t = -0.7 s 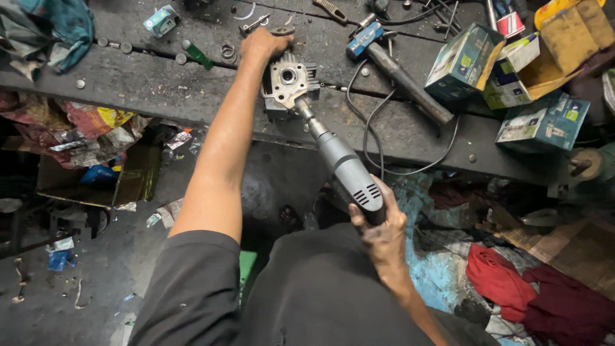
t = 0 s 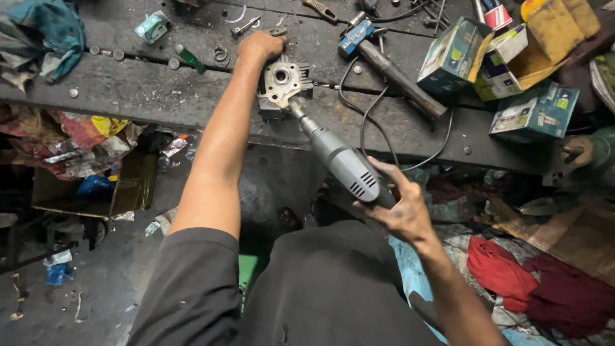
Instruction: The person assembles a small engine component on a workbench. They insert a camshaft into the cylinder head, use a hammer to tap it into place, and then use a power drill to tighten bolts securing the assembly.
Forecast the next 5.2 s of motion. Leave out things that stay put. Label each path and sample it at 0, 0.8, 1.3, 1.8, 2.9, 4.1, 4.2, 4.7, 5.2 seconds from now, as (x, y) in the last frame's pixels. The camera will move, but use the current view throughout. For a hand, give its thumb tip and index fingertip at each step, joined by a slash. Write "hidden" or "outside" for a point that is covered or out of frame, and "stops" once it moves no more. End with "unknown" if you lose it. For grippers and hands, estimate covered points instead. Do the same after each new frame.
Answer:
gray power drill: (344, 165) (353, 157) (359, 157) (370, 156) (366, 160) (355, 174) (349, 169) (346, 146) (353, 90)
right hand: (355, 206)/(370, 158) (375, 198)/(379, 159) (382, 189)/(385, 165) (392, 180)/(397, 170) (377, 185)/(386, 172) (360, 217)/(380, 177) (352, 210)/(375, 170) (368, 189)/(368, 130) (368, 127)/(353, 66)

